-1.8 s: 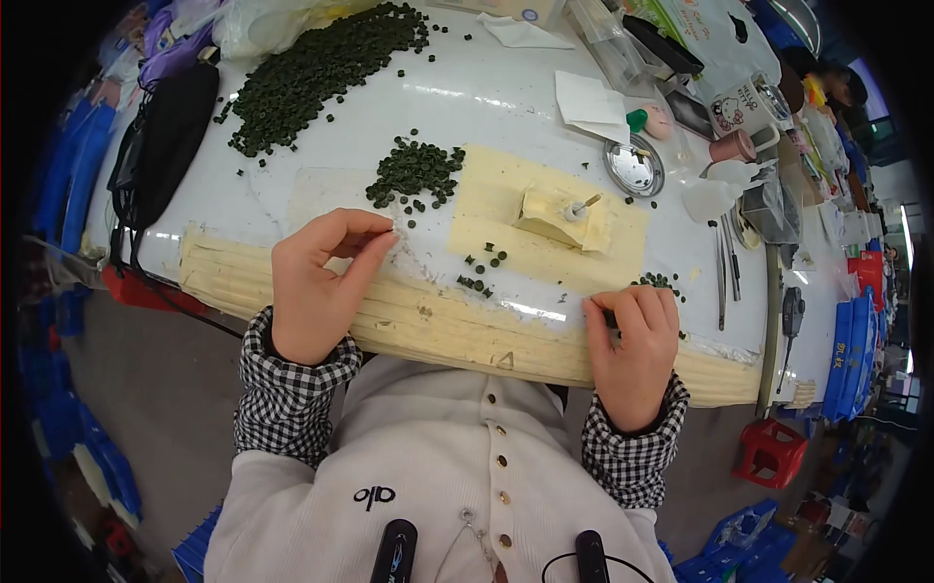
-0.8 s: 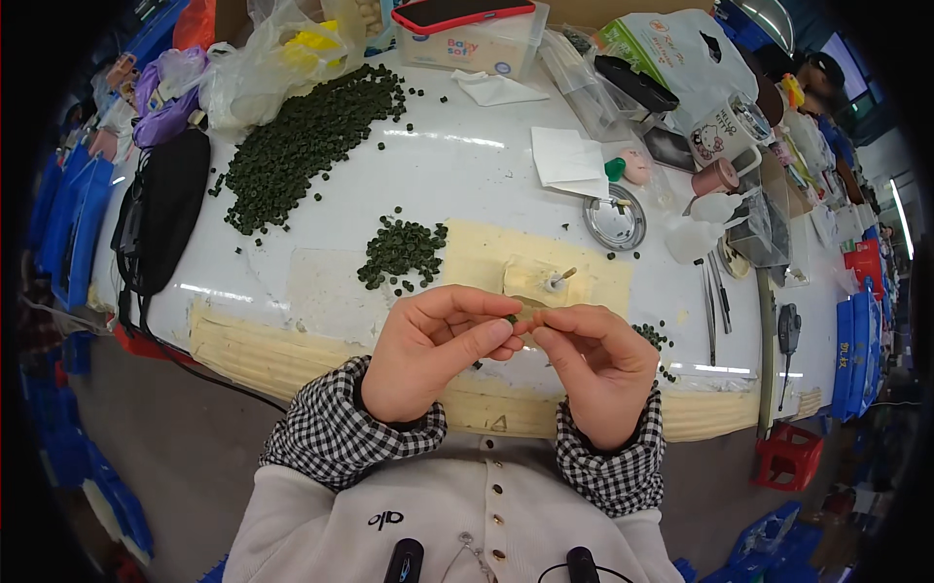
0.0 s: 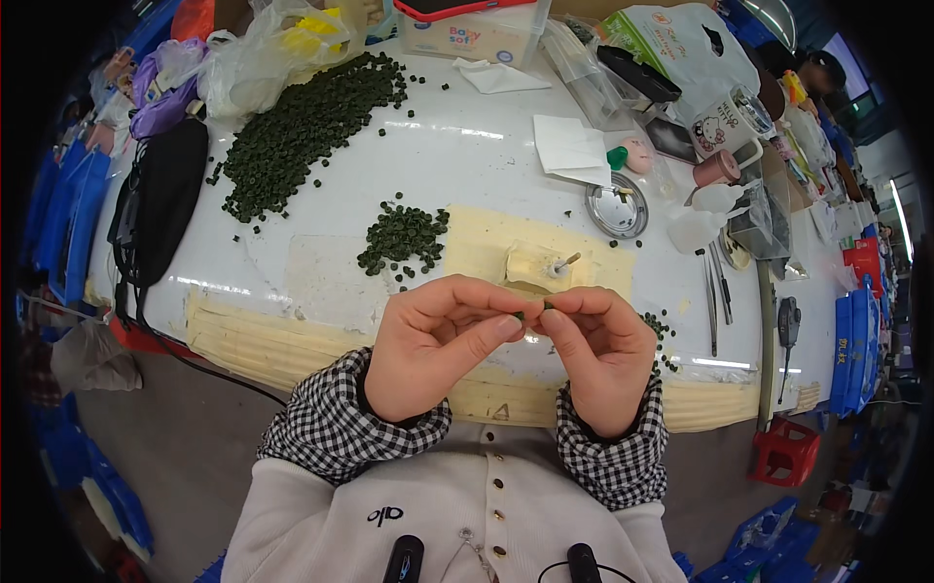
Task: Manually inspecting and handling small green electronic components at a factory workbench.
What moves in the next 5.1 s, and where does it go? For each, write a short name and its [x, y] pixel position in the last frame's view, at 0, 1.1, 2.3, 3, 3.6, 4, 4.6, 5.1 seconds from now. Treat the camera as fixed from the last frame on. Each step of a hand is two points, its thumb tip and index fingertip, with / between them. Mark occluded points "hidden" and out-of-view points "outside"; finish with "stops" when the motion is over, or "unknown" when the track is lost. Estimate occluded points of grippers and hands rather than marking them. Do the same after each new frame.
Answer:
left hand: [504, 324]/[521, 303] [504, 333]/[522, 311] [495, 321]/[518, 292] [500, 319]/[487, 244] [495, 323]/[503, 290] [497, 316]/[514, 294] stops
right hand: [546, 324]/[546, 300] [534, 327]/[538, 310] [531, 333]/[531, 310] [534, 328]/[533, 306] [531, 339]/[528, 305] unknown

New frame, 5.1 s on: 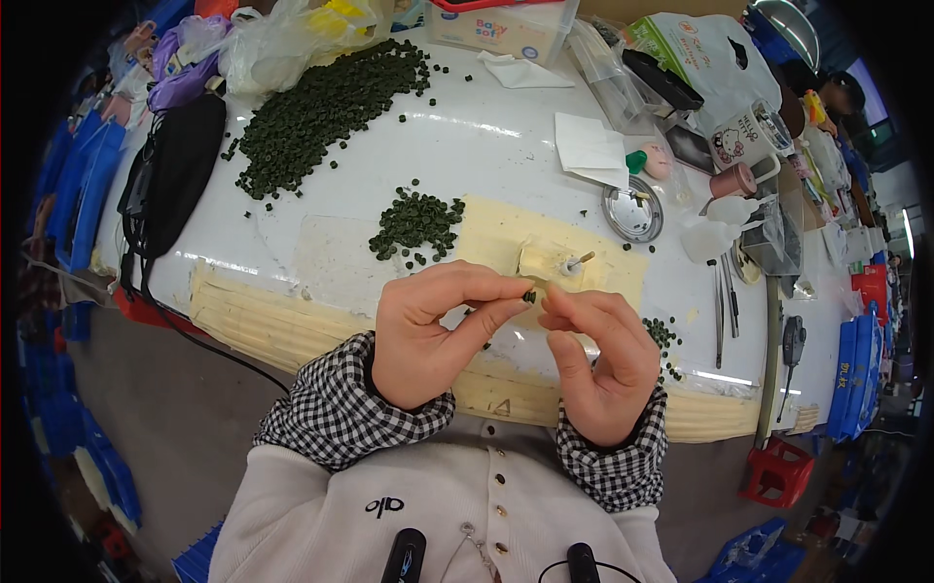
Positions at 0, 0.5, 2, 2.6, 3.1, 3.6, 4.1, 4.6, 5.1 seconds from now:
thin needle applicator with wooden handle: [585, 258] [580, 258] [612, 258] [583, 257] stops
small dark green component: [530, 296] [525, 297] [528, 302] [514, 280] [515, 283] [514, 287] [491, 320] hidden hidden
left hand: [505, 310]/[520, 292] [500, 308]/[517, 287] [507, 313]/[523, 290] [500, 300]/[510, 271] [500, 301]/[513, 274] [497, 301]/[510, 278] [471, 333]/[481, 317] [425, 287]/[433, 275] [434, 256]/[430, 248]
right hand: [553, 328]/[556, 289] [589, 262]/[598, 251] [633, 256]/[633, 254] [550, 316]/[546, 275] [532, 327]/[521, 281] [530, 330]/[520, 285] [621, 344]/[628, 332] [590, 369]/[596, 362] [587, 364]/[594, 359]

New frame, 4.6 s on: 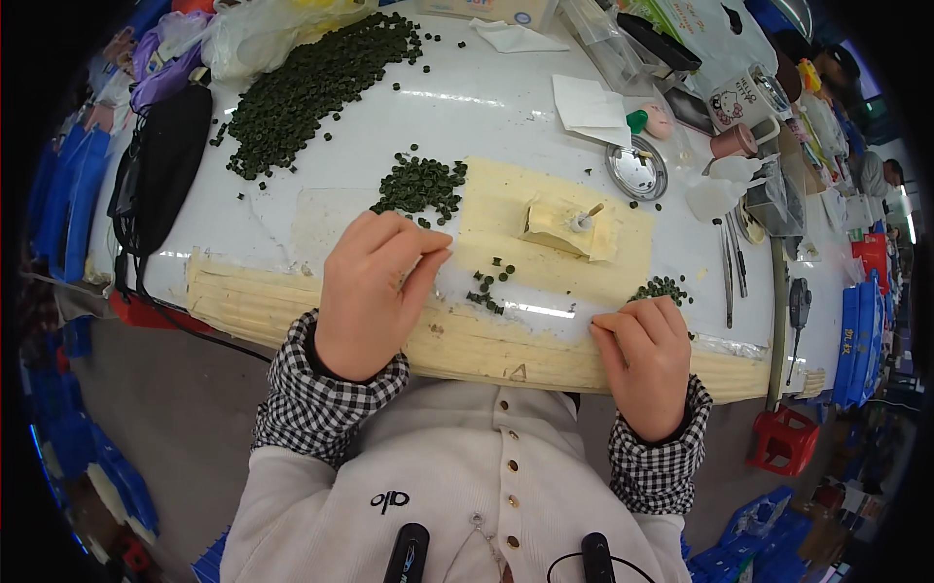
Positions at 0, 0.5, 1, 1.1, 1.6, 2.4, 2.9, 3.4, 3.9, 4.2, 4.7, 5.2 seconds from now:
small dark green component: hidden hidden hidden hidden [532, 263] [545, 284] [530, 256] [524, 260] [532, 256] [534, 256] [531, 260] [530, 251]
left hand: [430, 253]/[438, 239] [437, 221]/[433, 212] [471, 246]/[475, 231] [494, 270]/[504, 248] [518, 269]/[529, 244] [522, 299]/[530, 274] [514, 275]/[517, 247] [506, 273]/[510, 252] [513, 275]/[520, 248] [515, 272]/[523, 249] [513, 274]/[519, 255] [514, 271]/[518, 247]
right hand: [603, 330]/[609, 323] [602, 324]/[609, 318] [580, 321]/[577, 292] [573, 314]/[567, 284] [555, 292]/[558, 261] [548, 303]/[548, 265] [541, 297]/[538, 246] [536, 299]/[531, 255] [541, 301]/[539, 251] [543, 301]/[541, 250] [542, 301]/[535, 257] [543, 293]/[540, 249]

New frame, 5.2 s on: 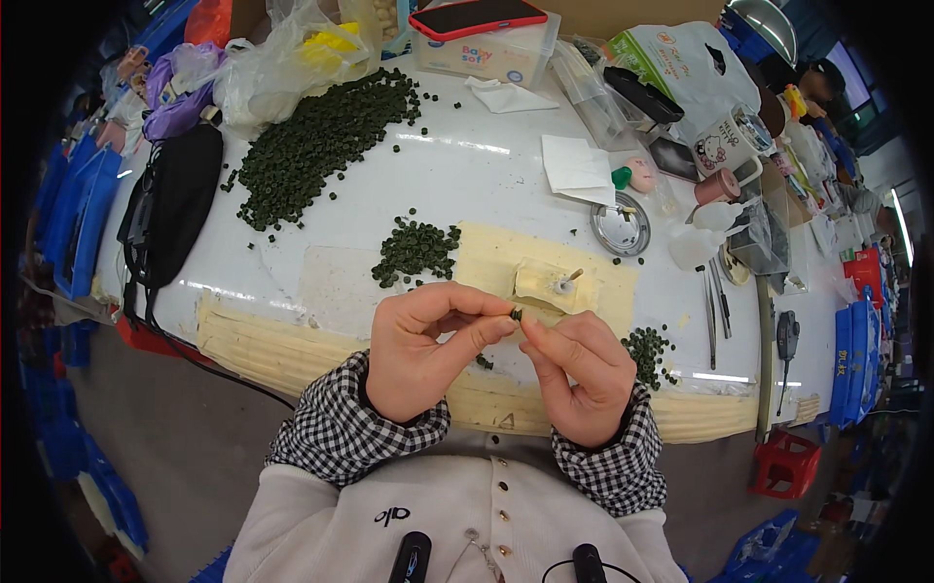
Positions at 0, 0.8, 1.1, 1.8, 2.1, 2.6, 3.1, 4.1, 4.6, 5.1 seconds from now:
thin needle applicator with wooden handle: [575, 275] [610, 293] [554, 326] [546, 323] [562, 324] [572, 279] stops
right hand: [527, 350]/[523, 313] [612, 297]/[625, 288] [566, 315]/[568, 306] [548, 324]/[561, 314] [562, 323]/[583, 310] [588, 277]/[600, 263] [529, 334]/[519, 293] [529, 337]/[516, 298] [547, 327]/[547, 297] [529, 339]/[523, 303]

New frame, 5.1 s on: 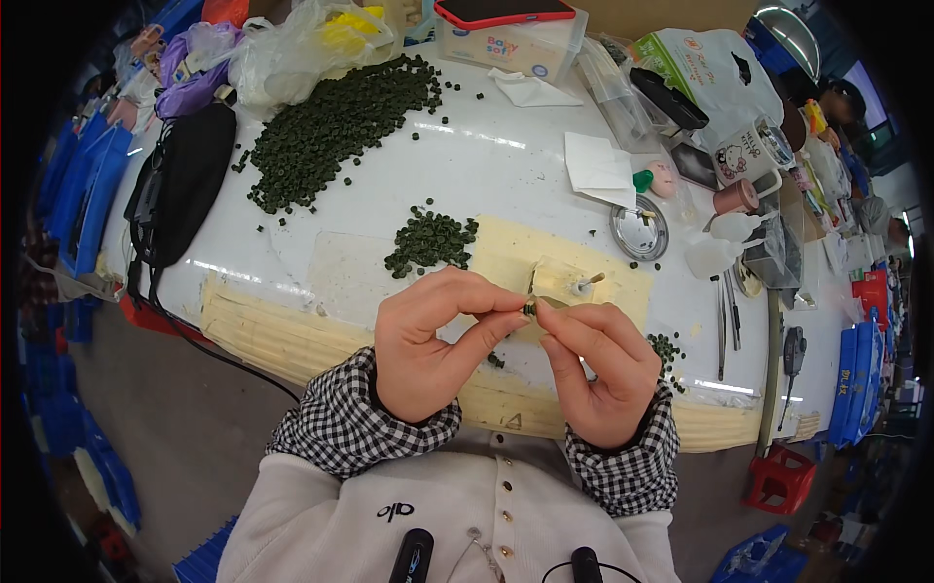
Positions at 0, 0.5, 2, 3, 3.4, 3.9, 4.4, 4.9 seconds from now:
small dark green component: [530, 309] [523, 338] hidden hidden hidden hidden hidden hidden
left hand: [513, 319]/[515, 300] [500, 342]/[513, 331] [537, 375]/[545, 347] [535, 351]/[551, 323] [533, 344]/[543, 323] [525, 337]/[534, 317] stops
right hand: [545, 340]/[543, 303] [629, 327]/[631, 313] [577, 361]/[585, 348] [571, 344]/[570, 326] [564, 345]/[562, 326] [553, 359]/[551, 322] [556, 359]/[554, 324] [561, 356]/[554, 326]

